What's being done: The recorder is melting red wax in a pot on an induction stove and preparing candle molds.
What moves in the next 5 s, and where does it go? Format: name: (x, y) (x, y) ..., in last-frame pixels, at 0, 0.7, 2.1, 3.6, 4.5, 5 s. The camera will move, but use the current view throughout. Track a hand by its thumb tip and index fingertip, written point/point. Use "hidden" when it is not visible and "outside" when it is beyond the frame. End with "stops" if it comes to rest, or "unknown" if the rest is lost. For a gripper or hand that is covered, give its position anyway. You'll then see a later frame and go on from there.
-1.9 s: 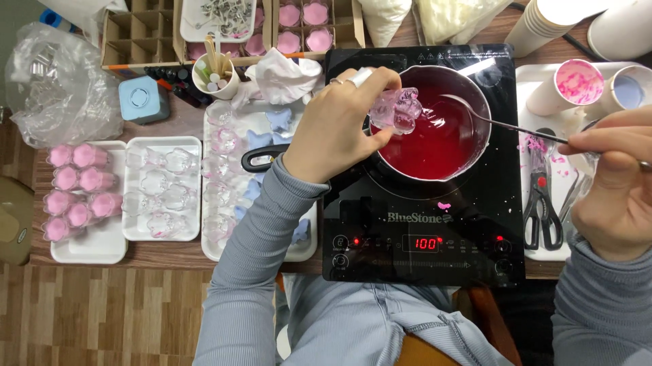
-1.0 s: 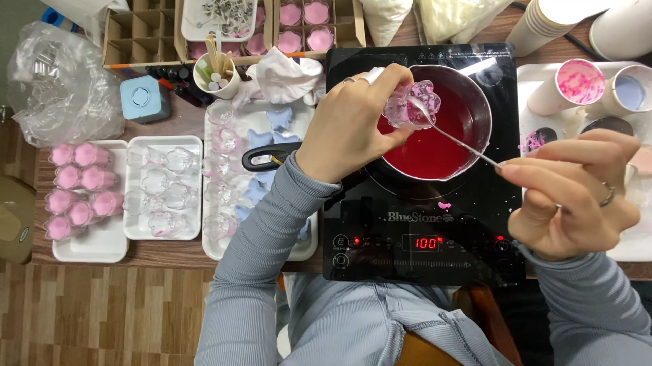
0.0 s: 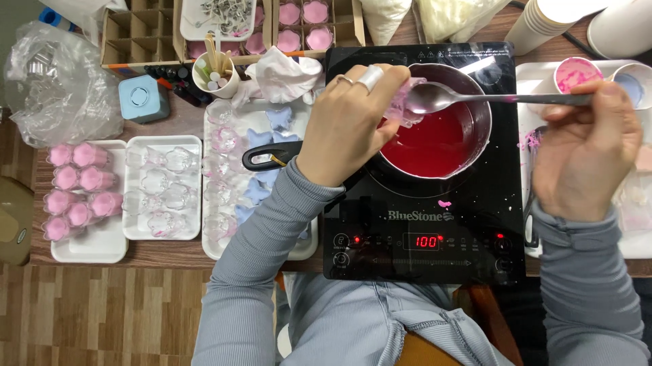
clear flower-shaped candle mold with pink residue: (406, 102) (383, 92) (386, 94) (390, 93) (396, 106) (401, 104)
long metal spoon: (499, 99) (450, 133) (468, 111) (486, 128) (489, 113) (498, 145)
left hand: (393, 121)/(403, 73) (386, 116)/(368, 70) (388, 118)/(373, 69) (390, 118)/(376, 67) (383, 123)/(394, 81) (376, 114)/(402, 78)
right hand: (609, 100)/(579, 112) (477, 123)/(469, 128) (470, 103)/(470, 103) (499, 116)/(490, 121) (583, 117)/(559, 115) (552, 174)/(548, 161)

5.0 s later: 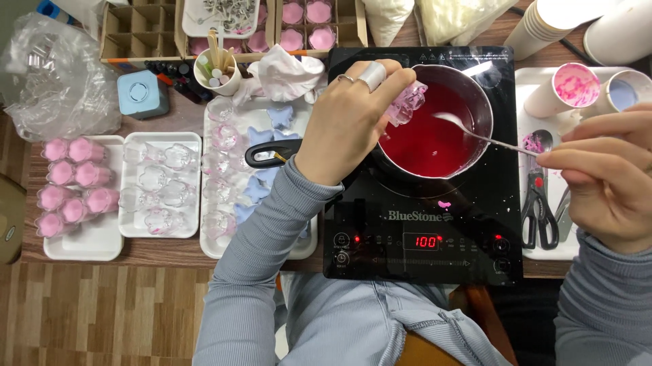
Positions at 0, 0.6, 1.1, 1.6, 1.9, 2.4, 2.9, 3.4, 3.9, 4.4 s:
clear flower-shaped candle mold with pink residue: (405, 102) (414, 102) (424, 107) (410, 90) (403, 92) (341, 124) (195, 120) (158, 158) (231, 95) (262, 104)
long metal spoon: (499, 143) (499, 150) (462, 157) (494, 147) (494, 108) (459, 99) hidden hidden hidden hidden
left hand: (380, 111)/(408, 75) (390, 96)/(418, 69) (406, 99)/(432, 74) (388, 94)/(409, 59) (400, 119)/(391, 67) (358, 151)/(331, 103) (240, 140)/(182, 93) (206, 167)/(148, 139) (245, 139)/(206, 105) (261, 140)/(223, 108)
right hand: (553, 172)/(548, 159) (556, 228)/(558, 228) (498, 225)/(492, 195) (545, 187)/(542, 176) (539, 78)/(523, 88) (496, 67)/(498, 66) unknown

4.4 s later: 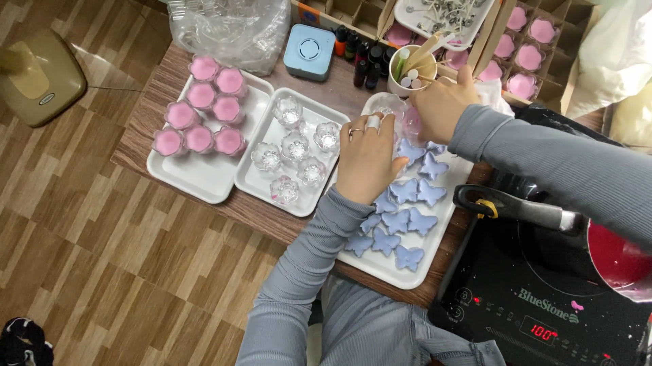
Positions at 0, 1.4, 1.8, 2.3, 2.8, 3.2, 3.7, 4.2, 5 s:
clear flower-shaped candle mold with pink residue: (412, 121) (433, 137) stops
small pink wax scrap: (577, 305) (577, 305) (577, 305) (591, 319) outside outside outside outside hidden
left hand: (405, 161)/(390, 115) (610, 321)/(645, 286) (593, 334)/(607, 309) (594, 338)/(603, 313) (592, 338)/(606, 312) (583, 331)/(597, 304) (579, 325)/(592, 297) (580, 327)/(590, 300) (584, 334)/(601, 306)
right hand: (428, 135)/(425, 112) outside (592, 324)/(606, 310) (586, 319)/(587, 312) outside outside outside (588, 327)/(584, 313) outside

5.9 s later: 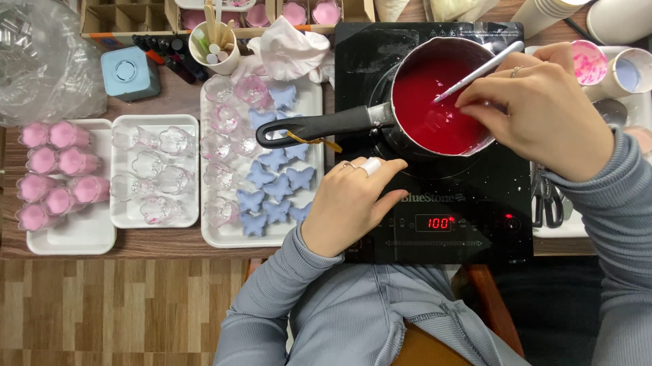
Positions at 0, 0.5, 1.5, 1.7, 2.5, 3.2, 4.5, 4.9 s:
long metal spoon: (479, 72) (485, 67) (463, 95) (479, 118) (483, 103) (490, 119) (475, 80) (471, 136)
left hand: (403, 196)/(401, 162) (398, 192)/(394, 161) (397, 190)/(392, 160) (396, 190)/(390, 161) stops
right hand: (470, 109)/(464, 101) (534, 42)/(543, 29) (482, 110)/(480, 100) (489, 129)/(493, 123) (491, 101)/(486, 97) (516, 117)/(516, 117) (497, 79)/(491, 78) (494, 123)/(489, 120)

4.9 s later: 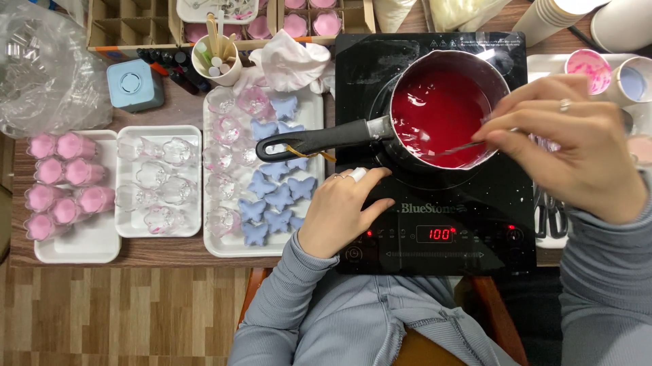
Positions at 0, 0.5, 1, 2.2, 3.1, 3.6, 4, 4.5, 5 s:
long metal spoon: (469, 145) (474, 90) (491, 135) (497, 105) (463, 102) (468, 152) (447, 125) (438, 149) (457, 146)
left hand: (392, 202)/(386, 173) (391, 203)/(385, 174) (393, 203)/(387, 172) (368, 152)/(362, 114) (364, 147)/(358, 114) (363, 146)/(357, 113) (362, 143)/(357, 108) (360, 143)/(353, 111) (349, 141)/(340, 115)
right hand: (490, 134)/(485, 131) (511, 94)/(496, 90) (519, 110)/(521, 117) (512, 108)/(518, 112) (486, 107)/(483, 110) (485, 143)/(484, 149) (456, 142)/(458, 139) (469, 160)/(465, 157) (465, 172)/(472, 151)

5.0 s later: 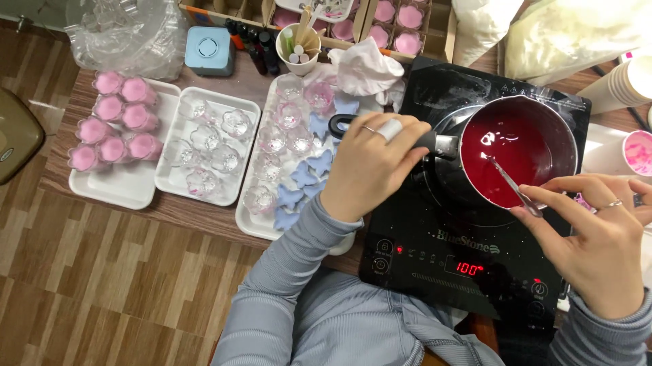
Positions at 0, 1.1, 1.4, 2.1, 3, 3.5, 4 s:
crumpled white tissue with pink stains: (365, 68) (380, 67) (374, 75) (351, 68) (346, 69) (358, 11) (370, 19)
left hand: (423, 153)/(424, 127) (376, 85)/(359, 40) (382, 94)/(369, 59) (395, 108)/(387, 86) (395, 110)/(388, 73) (393, 105)/(379, 64) (383, 63)/(372, 52)
right hand: (516, 211)/(529, 193) (390, 74)/(371, 45) (390, 83)/(383, 72) (364, 57)/(352, 50) (348, 59)/(345, 53) outside (378, 22)/(373, 9)

